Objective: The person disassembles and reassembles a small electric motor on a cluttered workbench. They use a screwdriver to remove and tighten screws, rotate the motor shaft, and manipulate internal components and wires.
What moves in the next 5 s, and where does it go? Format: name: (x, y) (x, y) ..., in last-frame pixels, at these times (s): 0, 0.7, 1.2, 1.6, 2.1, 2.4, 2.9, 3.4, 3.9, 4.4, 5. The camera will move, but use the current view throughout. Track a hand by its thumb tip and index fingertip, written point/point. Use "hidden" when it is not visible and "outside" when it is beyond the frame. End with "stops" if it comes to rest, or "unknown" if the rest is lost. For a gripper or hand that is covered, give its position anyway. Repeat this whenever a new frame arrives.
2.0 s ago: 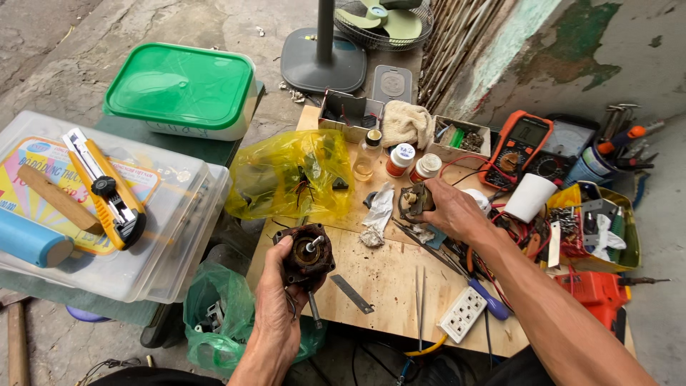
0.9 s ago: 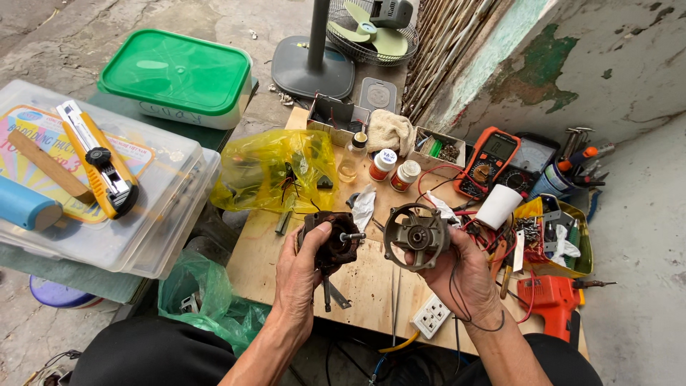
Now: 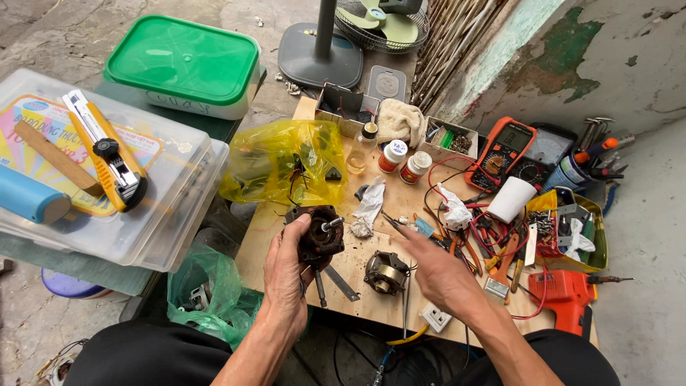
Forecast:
fan motor body with shaft: (318, 234) (320, 240) (332, 242) (340, 232) (330, 228) (329, 228) (330, 227) (350, 231) (348, 230) (348, 233) (348, 241)
motor end housing with gearbox: (386, 272) (384, 271) (425, 245) (416, 239) (402, 245) (404, 242) (394, 241) (396, 238) (395, 238) (396, 245) (391, 259)
left hand: (303, 220)/(307, 225) (307, 225)/(308, 228) (324, 228)/(321, 226) (347, 225)/(322, 213) (352, 227)/(315, 208) (351, 228)/(313, 208) (347, 225)/(312, 205) (345, 225)/(337, 208) (343, 225)/(336, 206) (378, 248)/(335, 212) (383, 280)/(333, 208)
right hand: (416, 263)/(392, 231) (374, 263)/(413, 258) (453, 244)/(439, 224) (448, 232)/(420, 219) (434, 237)/(413, 218) (434, 239)/(421, 215) (414, 245)/(425, 211) (397, 250)/(424, 209) (393, 248)/(416, 216) (371, 266)/(405, 222) (370, 283)/(419, 218)

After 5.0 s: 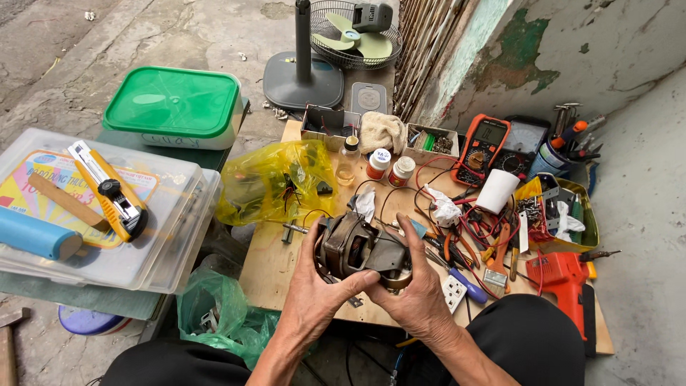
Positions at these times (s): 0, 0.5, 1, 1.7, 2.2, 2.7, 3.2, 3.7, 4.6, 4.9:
fan motor body with shaft: (338, 244) (338, 247) (342, 240) (329, 259) (325, 260) (325, 262) (325, 259) (325, 262) (321, 258) (306, 267)
motor end housing with gearbox: (379, 256) (368, 265) (363, 255) (283, 273) (281, 273) (279, 276) (279, 272) (278, 275) (273, 270) (300, 287)
left hand: (372, 275)/(322, 217) (383, 288)/(314, 224) (380, 267)/(320, 221) (255, 259)/(306, 241) (271, 270)/(310, 245) (273, 274)/(314, 248) (271, 267)/(313, 244) (266, 271)/(314, 245) (253, 269)/(302, 241) (278, 276)/(292, 267)
right hand: (363, 280)/(401, 215) (356, 284)/(394, 236) (361, 273)/(389, 223) (398, 235)/(390, 245) (392, 243)/(389, 259) (394, 241)/(392, 263) (394, 234)/(394, 263) (389, 232)/(392, 264) (385, 246)/(379, 253) (437, 226)/(435, 217)

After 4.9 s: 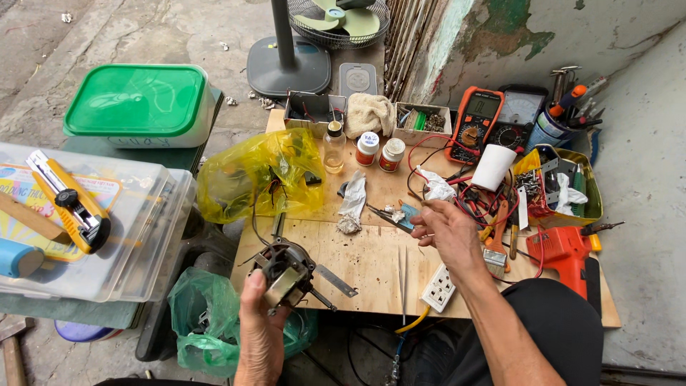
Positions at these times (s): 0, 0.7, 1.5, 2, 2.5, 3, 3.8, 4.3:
fan motor body with shaft: (287, 266) (292, 250) (308, 240) (318, 246) (325, 246) (327, 245) (319, 243) (320, 242)
motor end housing with gearbox: (282, 286) (316, 257) (335, 250) (338, 254) (346, 254) (347, 253) (342, 253) (339, 252)
left hand: (256, 278)/(274, 266) (329, 258)/(266, 241) (350, 250)/(288, 225) (356, 253)/(305, 232) (353, 248)/(317, 233) (352, 247)/(317, 233) (333, 249)/(312, 233) (338, 260)/(310, 234)
right hand: (425, 212)/(424, 202) (378, 203)/(375, 206) (392, 196)/(393, 189) (346, 232)/(347, 236) (354, 235)/(354, 240) (353, 237)/(351, 240) (338, 245)/(332, 235) (337, 255)/(339, 232)

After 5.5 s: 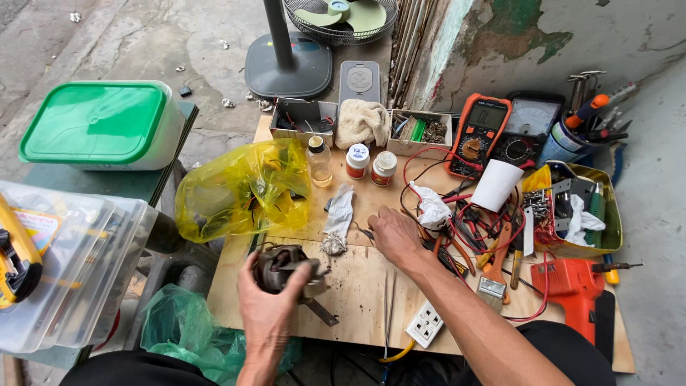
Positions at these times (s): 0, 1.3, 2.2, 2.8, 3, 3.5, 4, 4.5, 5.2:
fan motor body with shaft: (277, 269) (306, 274) (300, 278) (305, 284) (309, 285) (306, 280) (292, 282) (304, 276) (320, 266)
motor end housing with gearbox: (304, 276) (296, 261) (297, 264) (306, 270) (310, 273) (294, 273) (327, 289) (340, 281) (365, 276)
left hand: (304, 265)/(252, 254) (269, 247)/(295, 255) (267, 244)/(292, 254) (276, 250)/(301, 257) (280, 256)/(306, 261) (255, 260)/(298, 257) (310, 284)/(281, 264) (341, 289)/(286, 258) (287, 272)/(285, 257)
right hand: (384, 224)/(382, 230) (339, 254)/(334, 245) (338, 281)/(333, 263) (336, 257)/(337, 267) (342, 259)/(342, 271) (360, 257)/(347, 265) (311, 329)/(337, 248) (330, 316)/(343, 247) (356, 275)/(362, 252)

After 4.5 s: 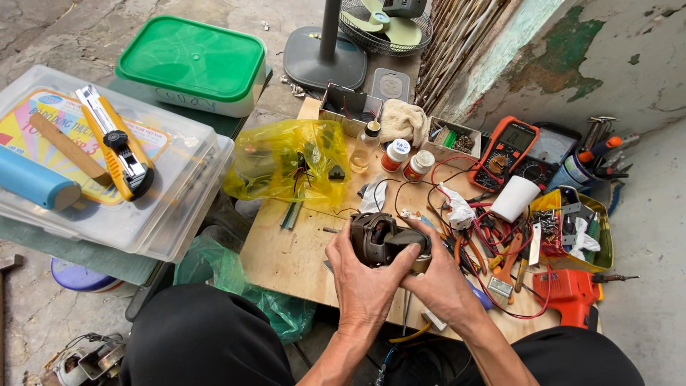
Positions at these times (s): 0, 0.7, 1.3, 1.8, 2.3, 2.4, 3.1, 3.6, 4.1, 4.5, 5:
fan motor body with shaft: (371, 238) (386, 232) (381, 233) (373, 243) (372, 242) (371, 241) (365, 240) (360, 241) (368, 242) (354, 238) (361, 245)
motor end housing with gearbox: (405, 247) (426, 247) (420, 248) (410, 251) (405, 257) (404, 258) (401, 254) (391, 251) (398, 250) (386, 249) (400, 263)
purple-handled screwdriver: (477, 294) (477, 294) (477, 294) (477, 294) (477, 294) (477, 294) (477, 294) (477, 294) (477, 294) (473, 283) (459, 247)
left hand: (413, 251)/(352, 222) (364, 229)/(345, 222) (350, 229)/(357, 233) (353, 227)/(355, 238) (360, 228)/(357, 230) (361, 229)/(358, 231) (408, 260)/(336, 223) (394, 253)/(348, 225) (386, 251)/(358, 229) (370, 246)/(340, 230) (390, 263)/(354, 231)
right hand: (394, 276)/(406, 219) (423, 243)/(422, 226) (416, 246)/(422, 230) (394, 262)/(415, 232) (382, 273)/(413, 229) (381, 274)/(409, 230) (436, 235)/(412, 217) (423, 232)/(402, 214) (427, 226)/(409, 214) (469, 250)/(464, 263) (467, 269)/(454, 277)

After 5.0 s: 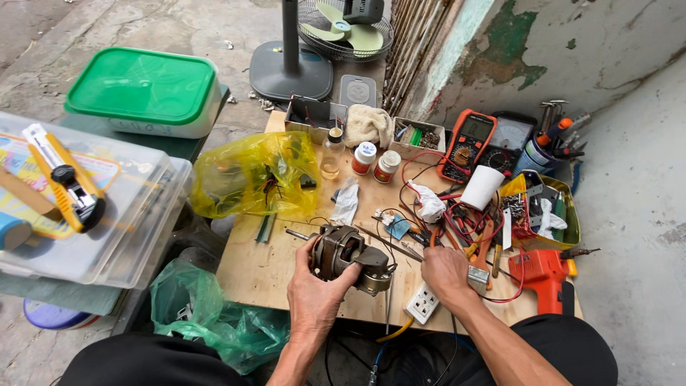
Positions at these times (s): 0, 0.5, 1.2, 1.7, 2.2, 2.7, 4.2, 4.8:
fan motor body with shaft: (328, 252) (317, 252) (310, 255) (312, 257) (312, 257) (315, 258) (323, 260) (318, 254)
motor end housing with gearbox: (367, 266) (352, 266) (346, 267) (348, 269) (348, 270) (349, 273) (356, 277) (350, 267)
purple-handled screwdriver: (433, 242) (448, 247) (371, 262) (371, 262) (372, 263) (370, 265) (363, 266) (354, 249)
left hand: (356, 267)/(321, 240) (342, 263)/(303, 237) (336, 263)/(297, 242) (339, 264)/(300, 243) (339, 265)/(299, 243) (340, 268)/(301, 245) (348, 272)/(309, 246) (343, 261)/(304, 240)
right hand: (442, 262)/(431, 272) (452, 212)/(442, 202) (365, 263)/(360, 257) (364, 263)/(359, 257) (364, 262)/(359, 258) (365, 265)/(359, 267) (360, 258)/(372, 271) (349, 253)/(350, 252)

